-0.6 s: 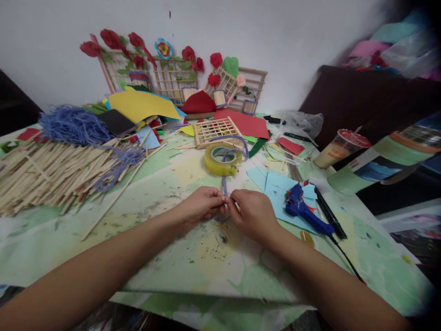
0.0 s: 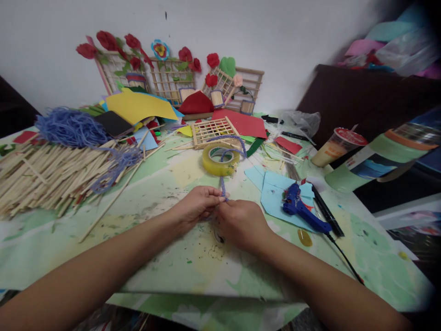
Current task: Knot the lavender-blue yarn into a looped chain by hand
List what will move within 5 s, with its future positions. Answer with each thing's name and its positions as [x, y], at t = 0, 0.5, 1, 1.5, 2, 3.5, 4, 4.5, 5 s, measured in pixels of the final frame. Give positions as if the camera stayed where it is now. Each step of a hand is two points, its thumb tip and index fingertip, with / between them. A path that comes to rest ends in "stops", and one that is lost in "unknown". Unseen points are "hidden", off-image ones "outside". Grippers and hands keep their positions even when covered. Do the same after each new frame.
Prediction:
left hand: [229, 199]/[224, 200] [226, 199]/[225, 197] [224, 201]/[225, 201] [225, 195]/[220, 205] [218, 202]/[219, 206] [226, 199]/[226, 202] [226, 199]/[225, 201] [218, 205]/[223, 212] [223, 201]/[223, 207]
right hand: [223, 216]/[224, 218] [224, 197]/[223, 197] [227, 197]/[228, 208] [226, 199]/[233, 207] [224, 202]/[228, 211] [226, 191]/[234, 201] [224, 195]/[234, 205] [226, 205]/[227, 211] [225, 204]/[228, 213]

